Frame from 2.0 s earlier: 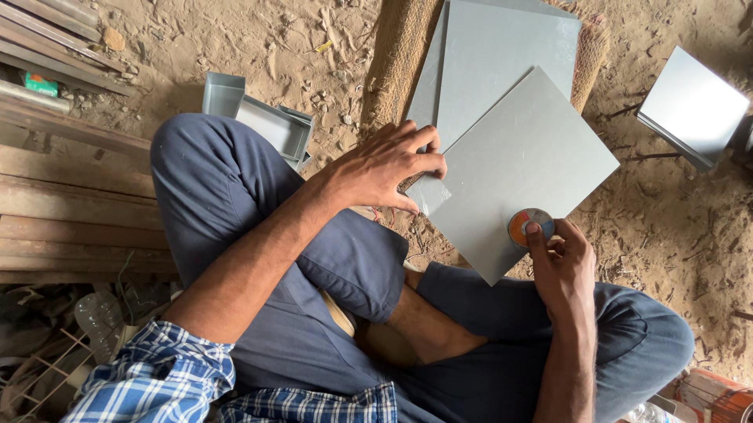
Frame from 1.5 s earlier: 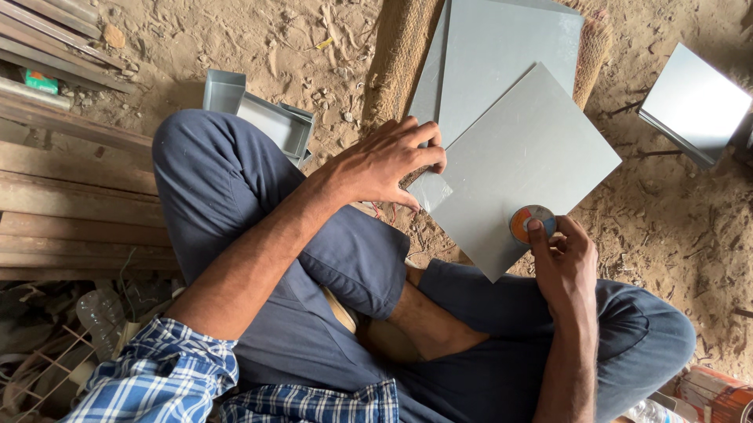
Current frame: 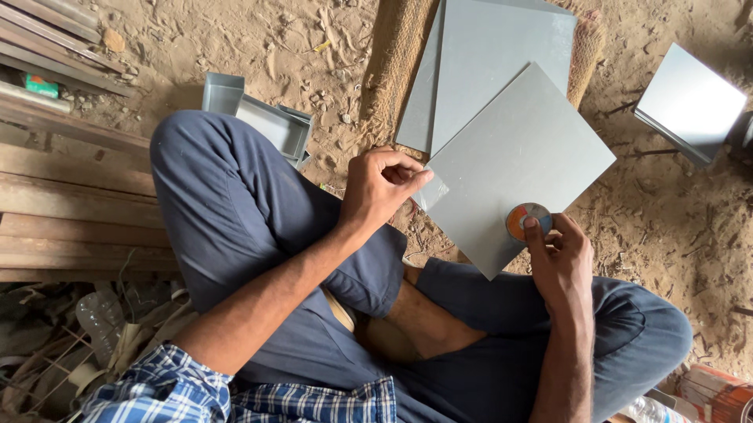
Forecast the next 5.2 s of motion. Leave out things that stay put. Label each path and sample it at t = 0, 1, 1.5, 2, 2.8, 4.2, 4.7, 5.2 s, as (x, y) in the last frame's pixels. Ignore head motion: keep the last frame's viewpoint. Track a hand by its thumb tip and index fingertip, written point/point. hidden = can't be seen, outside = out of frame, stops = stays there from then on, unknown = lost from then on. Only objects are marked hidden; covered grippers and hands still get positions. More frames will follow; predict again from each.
large grey metal sheet: (513, 169) (513, 169) (514, 169) (507, 167) (507, 160) (497, 157) (512, 158) (510, 162)
orange and blue cutting disc: (528, 223) (530, 222) (530, 224) (567, 218) (454, 184) (455, 146) (492, 187) (516, 192)
left hand: (427, 173)/(416, 175) (423, 162)/(410, 174) (432, 176)/(406, 195) (430, 183)/(418, 189) (429, 184)/(407, 195) (418, 186)/(398, 195) (432, 183)/(419, 194) (434, 181)/(423, 189)
right hand: (528, 217)/(532, 225) (527, 217)/(533, 226) (531, 218)/(533, 226) (566, 216)/(576, 227) (454, 193)/(459, 186) (451, 160)/(461, 149) (486, 196)/(497, 193) (514, 195)/(521, 187)

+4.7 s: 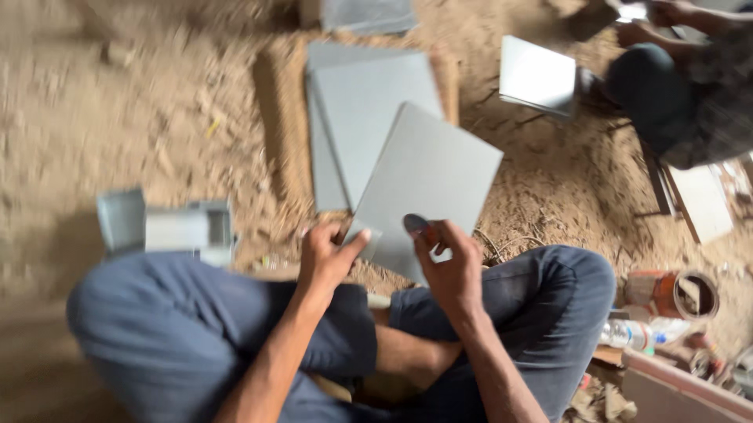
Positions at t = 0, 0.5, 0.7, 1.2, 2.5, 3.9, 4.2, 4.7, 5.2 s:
orange and blue cutting disc: (419, 227) (441, 227) (445, 228) (422, 227) (377, 227) (395, 229) (387, 229) (361, 217) (399, 211)
left hand: (365, 236)/(357, 249) (366, 230)/(359, 241) (360, 230)/(353, 241) (367, 230)/(357, 243) (365, 230)/(345, 233) (370, 235)/(357, 248) (368, 234)/(350, 253) (369, 236)/(350, 251) (371, 235)/(362, 246)
right hand: (416, 237)/(425, 232) (439, 230)/(443, 221) (444, 229)/(446, 220) (421, 230)/(425, 222) (377, 232)/(377, 221) (392, 236)/(397, 233) (385, 233)/(389, 229) (361, 222)/(360, 214) (394, 218)/(404, 220)

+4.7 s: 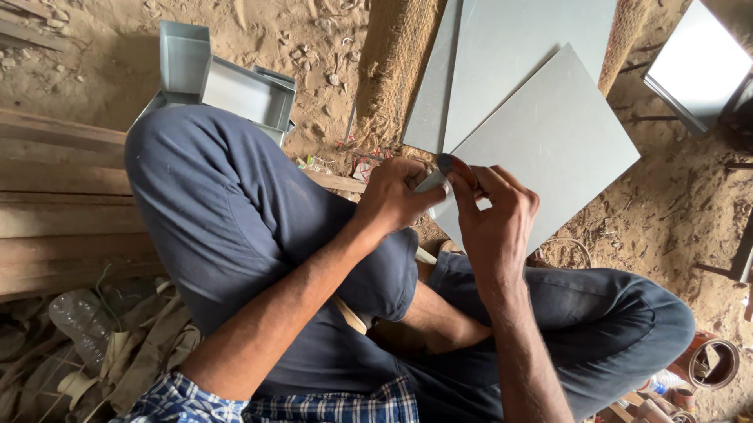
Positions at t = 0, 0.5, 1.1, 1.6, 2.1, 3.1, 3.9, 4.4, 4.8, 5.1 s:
large grey metal sheet: (535, 159) (543, 178) (542, 173) (539, 175) (560, 193) (560, 146) stops
small square metal template: (437, 194) (442, 195) (442, 194) (435, 194) (443, 190) (420, 96) (425, 101) stops
orange and blue cutting disc: (455, 170) (501, 179) (484, 194) (455, 174) (606, 233) (585, 217) (592, 221) stops
left hand: (444, 192)/(417, 201) (449, 192)/(433, 200) (449, 190)/(433, 201) (443, 193)/(418, 201) (449, 185)/(441, 199) (428, 83)/(409, 79) (426, 95)/(408, 90) stops
right hand: (453, 176)/(455, 166) (493, 185)/(501, 191) (478, 201)/(486, 198) (450, 179)/(454, 170) (601, 234)/(608, 235) (583, 222)/(587, 213) (593, 224)/(587, 220) stops

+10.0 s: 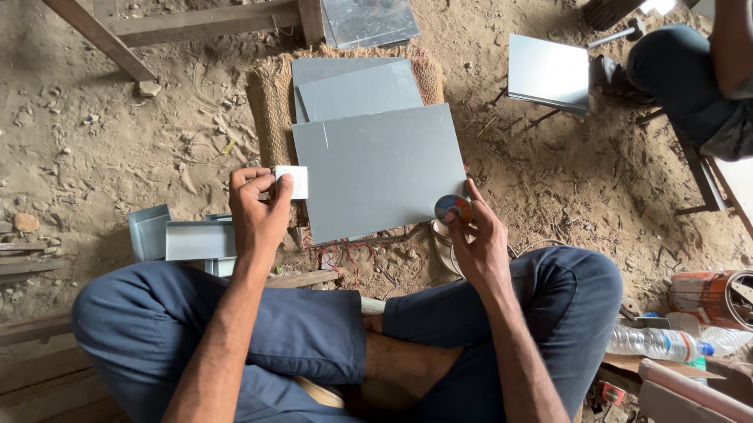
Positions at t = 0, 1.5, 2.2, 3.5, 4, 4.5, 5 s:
small square metal template: (292, 182) (294, 176) (314, 230) (353, 225) stops
orange and blue cutting disc: (453, 210) (484, 199) (496, 199) (491, 195) stops
left hand: (288, 178)/(279, 183) (287, 171)/(287, 180) (312, 234)/(313, 238) (343, 230)/(340, 230) (341, 227)/(338, 225) stops
right hand: (450, 213)/(456, 207) (482, 204)/(480, 199) (492, 199)/(489, 197) (486, 194)/(485, 193) stops

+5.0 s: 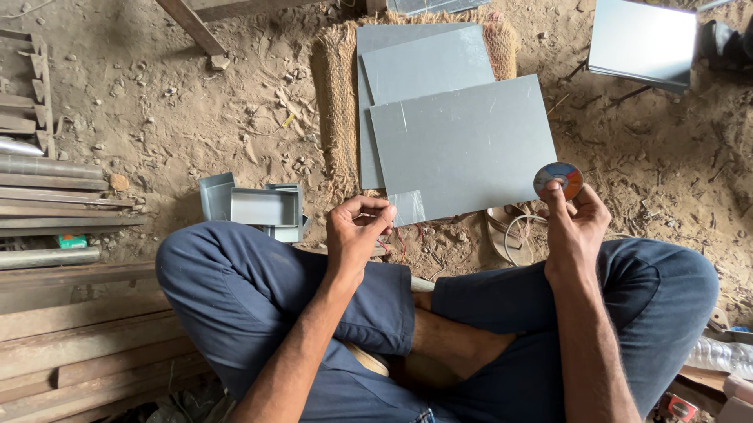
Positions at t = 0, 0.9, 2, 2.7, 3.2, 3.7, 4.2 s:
large grey metal sheet: (464, 150) (464, 150) (394, 162) (415, 130) (437, 141) (448, 142) (465, 145)
small square metal template: (406, 208) (402, 208) (405, 214) (390, 220) (391, 219) (396, 215) (389, 217)
orange and blue cutting disc: (558, 182) (550, 181) (424, 191) (406, 182) (412, 197) (440, 232) hidden
left hand: (392, 209)/(389, 204) (398, 200)/(391, 213) (402, 204)/(382, 209) (393, 210)/(396, 222) (396, 210)/(396, 227) (396, 207)/(399, 215) (393, 211)/(394, 226)
right hand: (549, 181)/(549, 179) (544, 179)/(543, 177) (417, 188)/(428, 199) (401, 186)/(411, 195) (411, 206)/(418, 219) (436, 230)/(449, 234) (424, 188)/(424, 205)

